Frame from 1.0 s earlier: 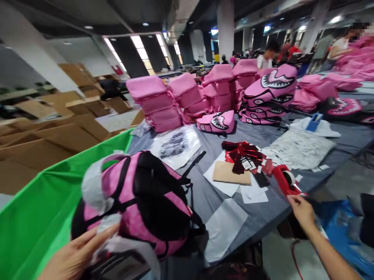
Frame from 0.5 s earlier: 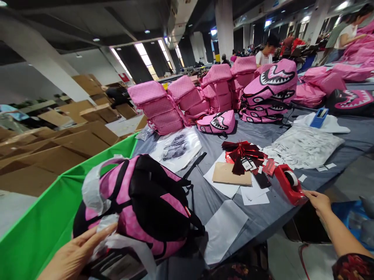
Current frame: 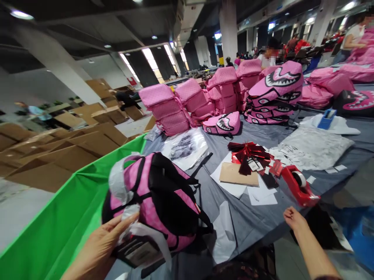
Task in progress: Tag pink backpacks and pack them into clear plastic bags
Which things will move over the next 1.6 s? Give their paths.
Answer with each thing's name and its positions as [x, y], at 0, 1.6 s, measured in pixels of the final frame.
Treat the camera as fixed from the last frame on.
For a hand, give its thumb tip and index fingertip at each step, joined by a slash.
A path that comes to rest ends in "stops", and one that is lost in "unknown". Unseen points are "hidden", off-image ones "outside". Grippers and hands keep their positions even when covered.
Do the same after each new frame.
pink and black backpack: [152, 204] [131, 215]
dark hang tag with white label: [140, 253] [153, 249]
left hand: [143, 212]/[141, 219] [131, 205]/[135, 215]
right hand: [289, 192]/[289, 202] [128, 218]/[142, 213]

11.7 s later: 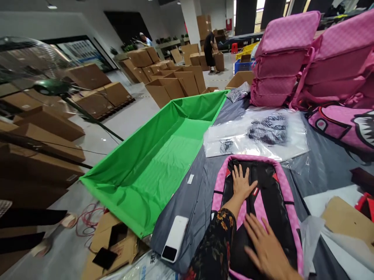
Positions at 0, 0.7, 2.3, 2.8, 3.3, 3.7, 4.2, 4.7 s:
pink and black backpack: [257, 214] [254, 206] [260, 199] [257, 190] [254, 184] [269, 236] stops
clear plastic bag: [260, 134] [260, 134] [260, 134] [265, 135] [267, 132] [282, 191] [266, 207] [266, 210]
left hand: [257, 180]/[248, 167] [258, 249]/[255, 245] [269, 221]/[267, 197] unknown
right hand: [245, 244]/[240, 222] [257, 210]/[248, 201] [273, 200]/[265, 192] [253, 151]/[257, 153] [277, 126]/[275, 133] [271, 198]/[268, 194] [275, 196]/[274, 202] [264, 216]/[251, 211]

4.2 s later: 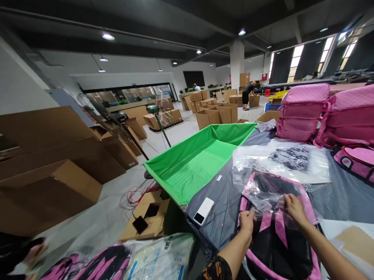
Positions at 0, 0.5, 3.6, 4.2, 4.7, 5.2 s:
pink and black backpack: [278, 226] [278, 226] [263, 212] [260, 202] stops
clear plastic bag: [273, 194] [274, 200] [262, 214] [257, 207] [260, 211] [258, 211]
left hand: [257, 208]/[256, 217] [238, 202]/[242, 197] unknown
right hand: [283, 193]/[283, 201] [274, 210]/[264, 204] [294, 248]/[292, 253] outside/[296, 263] outside unknown

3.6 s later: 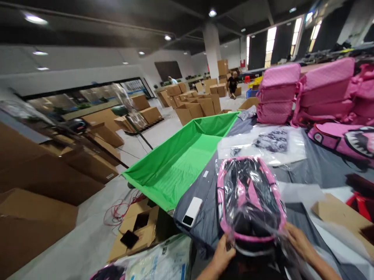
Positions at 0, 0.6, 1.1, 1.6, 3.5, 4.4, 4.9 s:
pink and black backpack: [250, 201] [246, 192] [246, 192] [246, 192] [243, 195] [250, 200] [250, 200]
clear plastic bag: [250, 202] [245, 196] [248, 200] [246, 200] [246, 198] [253, 211] [259, 214]
dark hang tag with white label: hidden [282, 257] [274, 264] outside hidden hidden hidden
right hand: [280, 228]/[280, 232] [292, 259]/[284, 239] [295, 263]/[288, 263] unknown

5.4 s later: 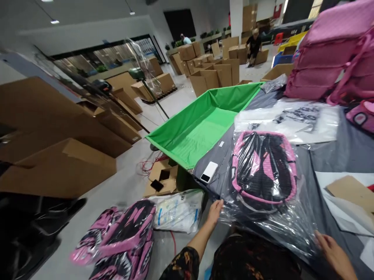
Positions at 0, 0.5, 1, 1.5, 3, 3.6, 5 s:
clear plastic bag: [266, 183] [265, 185] [269, 179] [267, 184] [267, 181] [266, 179] [255, 175]
left hand: [221, 202]/[222, 207] [223, 214]/[221, 212] [219, 206]/[219, 210] [220, 196]/[220, 198] [263, 223]/[254, 208] [255, 205]/[253, 205] [258, 201]/[247, 205]

